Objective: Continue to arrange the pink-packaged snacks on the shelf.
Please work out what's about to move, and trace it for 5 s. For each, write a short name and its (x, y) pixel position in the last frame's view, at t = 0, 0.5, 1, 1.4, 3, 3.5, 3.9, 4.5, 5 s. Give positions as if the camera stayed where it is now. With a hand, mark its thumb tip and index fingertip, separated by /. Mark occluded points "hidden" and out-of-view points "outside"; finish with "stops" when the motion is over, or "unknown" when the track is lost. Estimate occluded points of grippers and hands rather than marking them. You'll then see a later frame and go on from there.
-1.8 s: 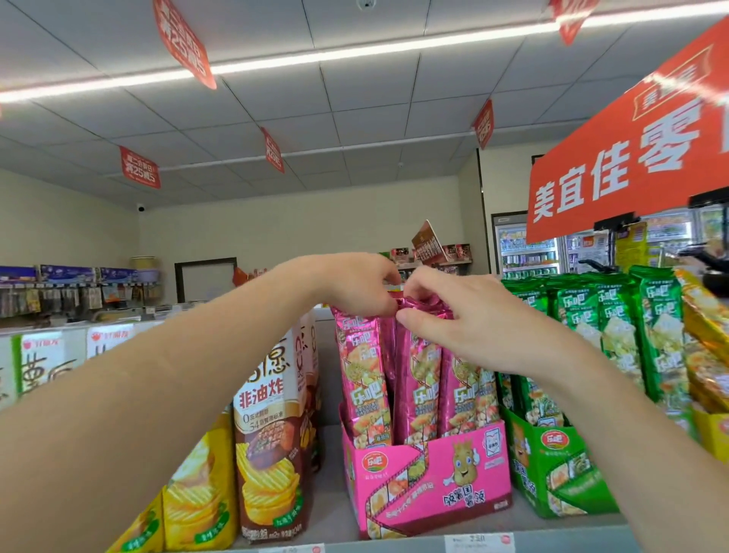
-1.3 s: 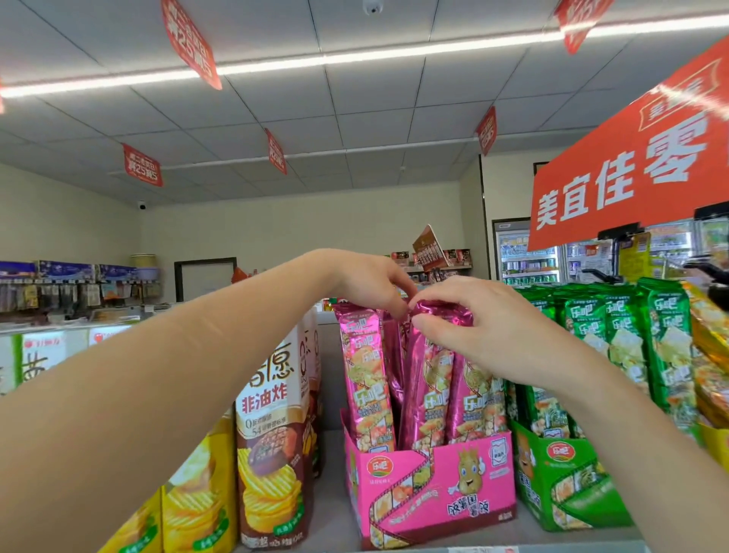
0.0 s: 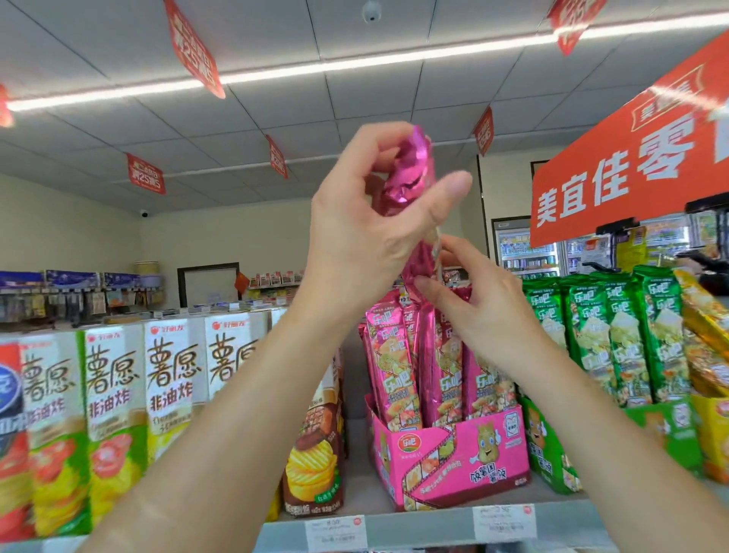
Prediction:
pink foil snack pack: (412, 211) (491, 179) (457, 349) (483, 343) (469, 487) (457, 462) (457, 480) (412, 514) (418, 472)
pink cardboard display box: (451, 458) (451, 458) (443, 461) (424, 458) (461, 465) stops
left hand: (455, 176)/(423, 153) (413, 364)/(420, 360) (429, 468)/(419, 424) (471, 471)/(467, 421) (413, 361)/(436, 387) (411, 344)/(416, 344) (393, 345)/(462, 382) (392, 428)/(397, 389) (406, 413)/(372, 349)
right hand: (414, 274)/(418, 237) (495, 240)/(473, 229) (475, 395)/(467, 366) (477, 384)/(487, 368) outside/(552, 515) outside/(488, 518) outside outside outside/(474, 538)

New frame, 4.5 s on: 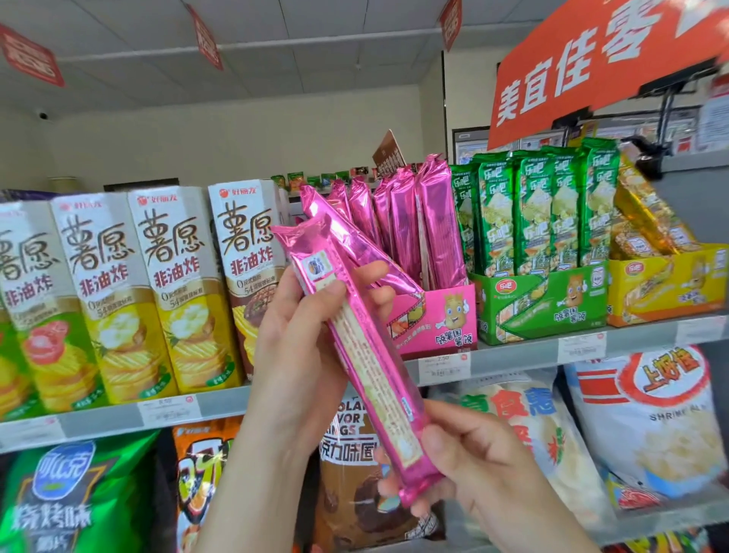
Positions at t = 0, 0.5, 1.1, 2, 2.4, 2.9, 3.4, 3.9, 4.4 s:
pink foil snack pack: (362, 353) (369, 322) (336, 315) (243, 279) (295, 210) (367, 196) (376, 247) hidden hidden
pink foil snack pack: (370, 253) (370, 253) (370, 253) (370, 253) (370, 253) (370, 253) (370, 253) (350, 247) (328, 189)
pink cardboard display box: (427, 323) (427, 323) (427, 323) (427, 323) (427, 323) (427, 323) (427, 323) (427, 323) (392, 316)
left hand: (343, 284)/(349, 254) (356, 265)/(321, 210) (291, 222)/(288, 197) (230, 212)/(199, 140) (271, 119)/(245, 46) (366, 122)/(355, 86) (379, 189)/(388, 188) (362, 213)/(351, 156) (347, 184)/(317, 105)
right hand: (415, 435)/(380, 392) (383, 443)/(417, 375) (381, 438)/(370, 400) (301, 265)/(287, 164) (341, 229)/(358, 176) (387, 209)/(395, 165) (385, 200)/(391, 166) (386, 226)/(413, 126) (385, 310)/(419, 224)

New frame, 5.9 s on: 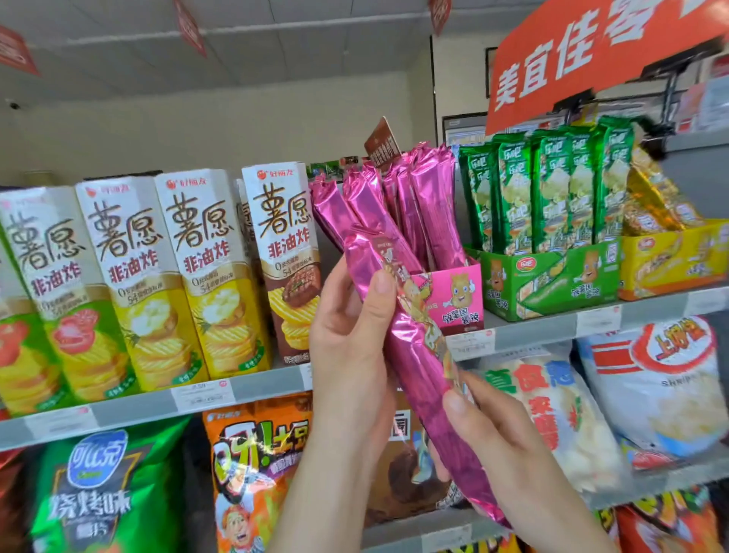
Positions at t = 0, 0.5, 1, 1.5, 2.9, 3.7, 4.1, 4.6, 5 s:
pink foil snack pack: (421, 371) (448, 373) (470, 334) (503, 350) (504, 323) (702, 59) (528, 140) (581, 46) outside
pink cardboard display box: (442, 302) (442, 302) (442, 302) (442, 302) (442, 302) (441, 308) (423, 306) (429, 309) (461, 290)
left hand: (396, 276)/(383, 250) (462, 347)/(451, 311) (490, 323)/(464, 301) (477, 316)/(473, 302) (518, 345)/(473, 303) (472, 214)/(398, 156) (440, 226)/(400, 144) (461, 250)/(412, 192) (409, 197)/(414, 161)
right hand: (444, 400)/(402, 400) (460, 356)/(454, 387) (542, 424)/(500, 371) (604, 512)/(596, 418) (539, 432)/(556, 357) (527, 174)/(561, 139) (460, 205)/(480, 187) (492, 136)/(504, 141) (492, 87)/(509, 50)

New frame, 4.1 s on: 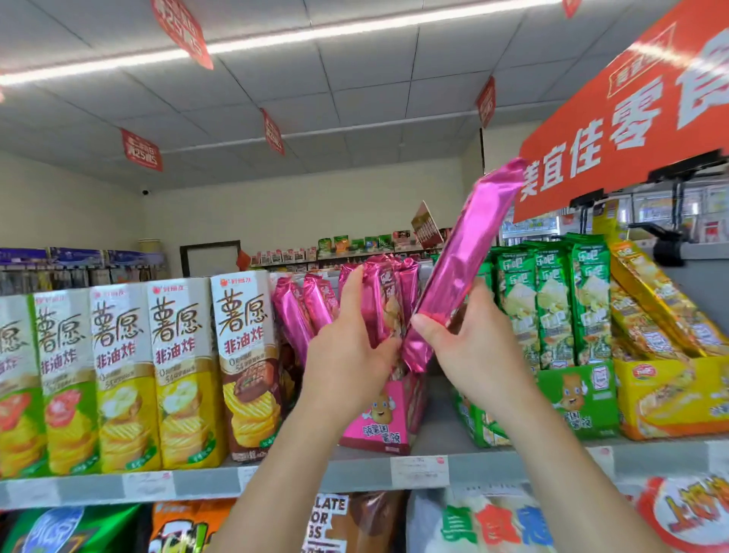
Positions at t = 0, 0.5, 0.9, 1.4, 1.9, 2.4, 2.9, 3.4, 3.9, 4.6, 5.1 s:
pink foil snack pack: (465, 262) (475, 197) (451, 165) (420, 148) (377, 253) (382, 292) (391, 320) hidden hidden hidden hidden
pink foil snack pack: hidden hidden hidden (385, 334) (365, 336) (368, 338) (368, 333) (373, 253) (391, 403) (471, 479) (425, 461)
pink cardboard display box: (376, 416) (381, 421) (393, 410) (378, 410) stops
left hand: (396, 334)/(354, 258) (415, 360)/(374, 298) (355, 308)/(364, 274) (366, 296)/(400, 266) (368, 297)/(359, 284) (376, 307)/(371, 275) (376, 295)/(372, 268) (341, 175)/(318, 142) (334, 262)/(355, 275) (519, 483)/(485, 428) (480, 489)/(401, 398)
right hand: (413, 316)/(435, 299) (419, 261)/(438, 264) (413, 221)/(438, 187) (391, 177)/(427, 120) (350, 203)/(368, 215) (346, 253)/(352, 240) (378, 282)/(362, 284) (366, 257)/(352, 239) (437, 443)/(401, 416) (536, 542)/outside outside

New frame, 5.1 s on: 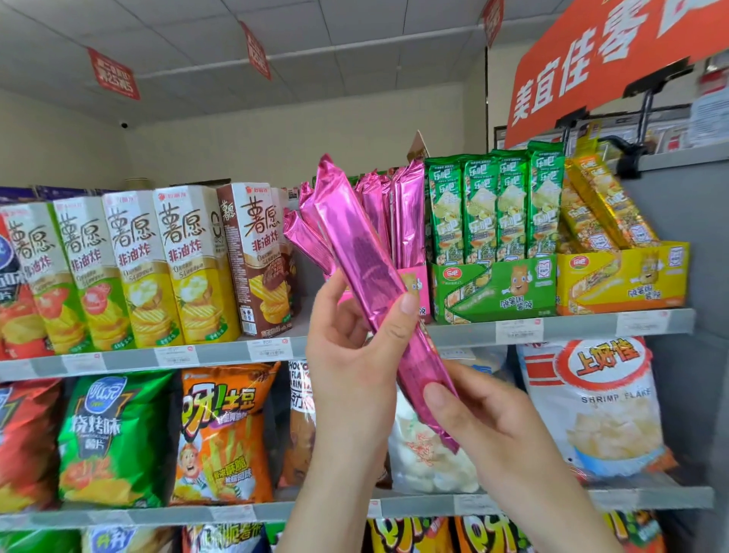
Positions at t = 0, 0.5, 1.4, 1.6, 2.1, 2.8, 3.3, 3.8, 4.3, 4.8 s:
pink foil snack pack: (382, 296) (386, 295) (427, 328) (440, 346) (464, 330) (480, 339) (399, 234) (359, 164) (384, 220) (387, 203)
pink foil snack pack: (409, 222) (409, 222) (409, 222) (409, 222) (409, 222) (409, 222) (413, 225) (415, 228) (418, 231) (425, 192)
left hand: (415, 303)/(369, 266) (412, 292)/(413, 285) (427, 367)/(436, 348) (434, 403)/(441, 384) (456, 430)/(436, 383) (427, 384)/(456, 390) (414, 169)/(391, 95) (357, 97)/(345, 48) (388, 171)/(399, 132) (382, 180)/(396, 144)
right hand: (425, 389)/(400, 356) (430, 444)/(432, 368) (415, 477)/(436, 408) (457, 392)/(466, 371) (452, 339)/(452, 313) (487, 309)/(462, 288) (355, 242)/(372, 208) (388, 200)/(392, 171) (395, 202)/(392, 182) (422, 117)/(411, 102)

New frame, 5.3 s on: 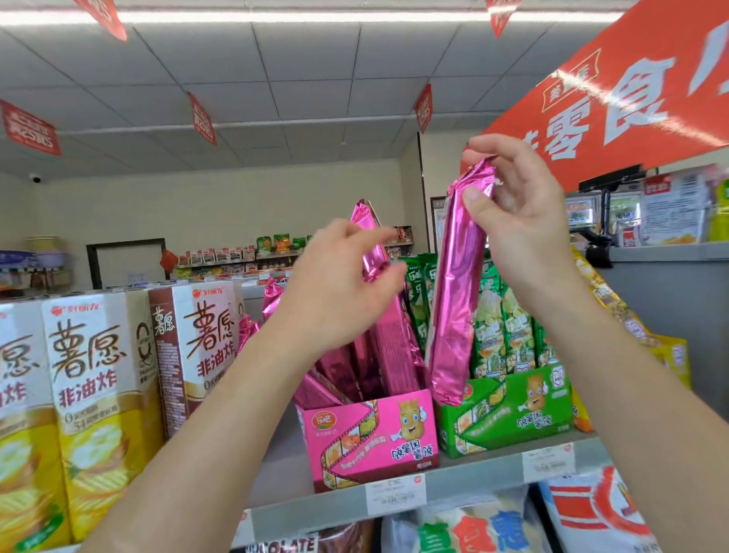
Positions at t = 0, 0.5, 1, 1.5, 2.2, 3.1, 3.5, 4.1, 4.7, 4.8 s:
pink foil snack pack: (458, 285) (480, 380) (480, 431) (424, 448) (380, 441) outside (448, 543) (415, 499) (410, 501) (404, 491)
left hand: (401, 259)/(392, 216) (367, 231)/(360, 192) (402, 262)/(370, 246) (354, 303)/(337, 265) (400, 452)/(373, 408) (373, 425)/(347, 384) outside/(463, 491) (435, 511)/(438, 447) (453, 510)/(405, 443) (432, 514)/(411, 441)
right hand: (465, 198)/(468, 152) (413, 267)/(388, 243) (420, 289)/(401, 260) (430, 314)/(418, 304) (395, 515)/(384, 421) outside outside outside outside outside

